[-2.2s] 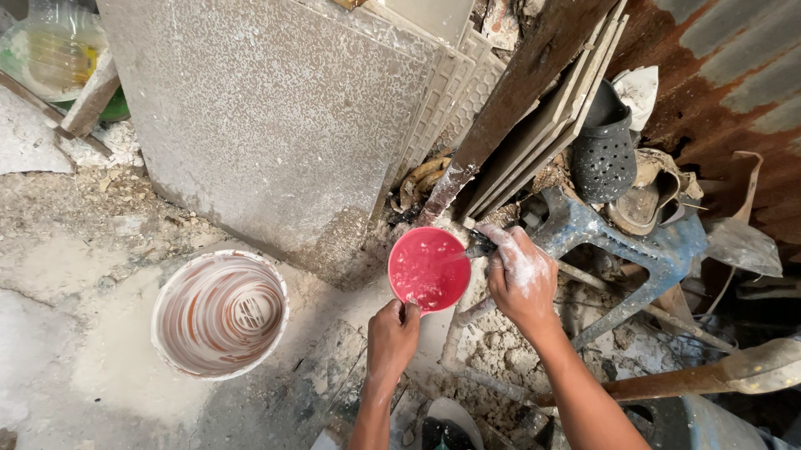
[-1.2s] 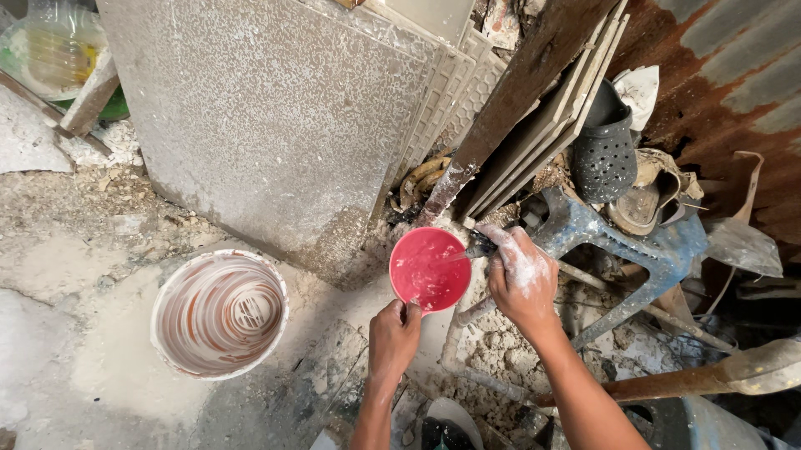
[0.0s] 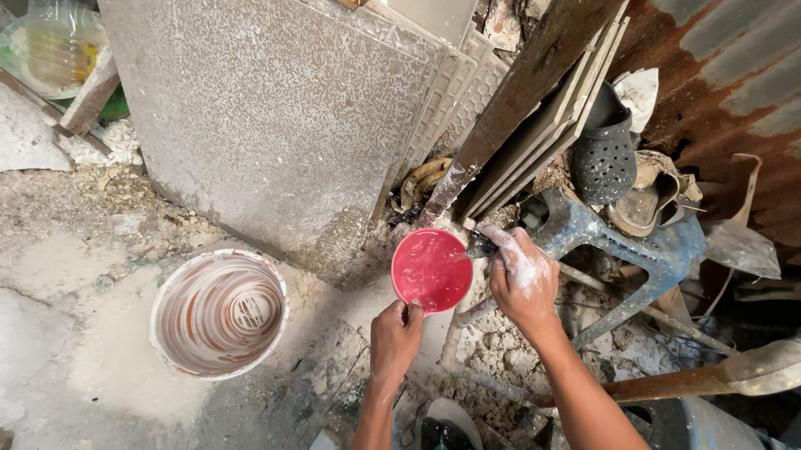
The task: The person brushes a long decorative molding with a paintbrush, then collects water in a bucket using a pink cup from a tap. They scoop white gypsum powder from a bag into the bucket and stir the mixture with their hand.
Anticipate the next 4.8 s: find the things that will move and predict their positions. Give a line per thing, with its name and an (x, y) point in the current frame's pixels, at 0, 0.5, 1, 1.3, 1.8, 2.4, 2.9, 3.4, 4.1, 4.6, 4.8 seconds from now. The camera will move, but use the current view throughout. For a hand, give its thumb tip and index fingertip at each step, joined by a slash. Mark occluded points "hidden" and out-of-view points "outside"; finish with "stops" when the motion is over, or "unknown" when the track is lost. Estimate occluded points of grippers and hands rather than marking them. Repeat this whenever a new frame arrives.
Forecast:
pink plastic cup: (432, 270) (432, 267) (430, 262) (399, 261) (293, 277) (213, 307) (216, 314) (212, 324) (175, 328) (233, 284) (312, 259)
small metal water tap: (482, 246) (482, 244) (497, 245) (499, 233) (490, 242) stops
left hand: (416, 305)/(420, 319) (417, 302)/(419, 316) (413, 292)/(412, 301) (385, 298)/(383, 312) (290, 321)/(299, 334) (218, 341)/(229, 356) (230, 340)/(237, 358) (240, 341)/(230, 354) (227, 358)/(210, 363) (264, 322)/(252, 318) (322, 294)/(310, 304)
right hand: (502, 249)/(486, 227) (504, 250)/(486, 225) (534, 251)/(519, 260) (543, 218)/(520, 233) (437, 286)/(426, 303) (294, 321)/(295, 312) (287, 319)/(292, 309) (295, 318)/(294, 317) (297, 316)/(295, 322) (358, 293)/(345, 283) (484, 267)/(471, 252)

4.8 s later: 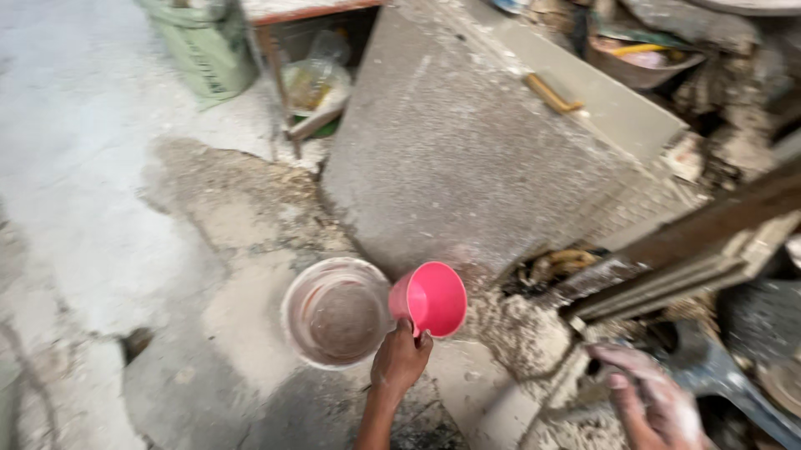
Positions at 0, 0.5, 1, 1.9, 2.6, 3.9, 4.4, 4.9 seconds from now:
pink plastic cup: (429, 300) (541, 355) (550, 350) (563, 352) (554, 350) (555, 353) (546, 345) (550, 342)
left hand: (428, 334)/(412, 338) (519, 389)/(506, 390) (530, 386)/(515, 394) (543, 389)/(527, 397) (535, 386)/(520, 396) (530, 383)/(519, 397) (525, 377)/(516, 392) (529, 373)/(518, 388)
right hand: (609, 372)/(598, 352) (630, 369)/(635, 350) (620, 336)/(620, 328) (640, 352)/(625, 328) stops

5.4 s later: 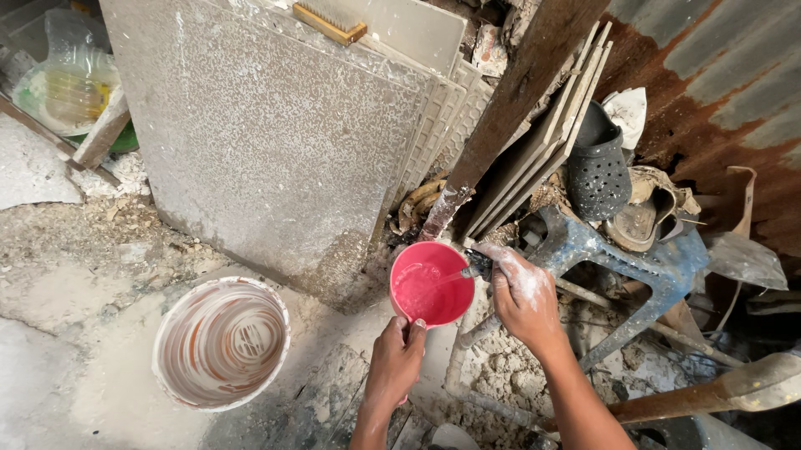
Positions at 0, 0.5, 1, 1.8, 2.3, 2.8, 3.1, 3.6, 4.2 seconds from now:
pink plastic cup: (432, 284) (431, 285) (426, 281) (428, 283) (427, 283) (425, 284) (420, 287) (399, 289) (392, 280)
left hand: (420, 323)/(418, 341) (419, 323)/(418, 341) (415, 322)/(414, 337) (417, 322)/(416, 340) (415, 322)/(415, 340) (413, 325)/(412, 340) (412, 329)/(407, 340) (407, 336)/(392, 331) (407, 333)/(390, 322)
right hand: (500, 265)/(481, 246) (500, 267)/(481, 247) (498, 265)/(477, 244) (496, 265)/(478, 246) (499, 264)/(480, 246) (503, 266)/(482, 268) (505, 276)/(496, 292) stops

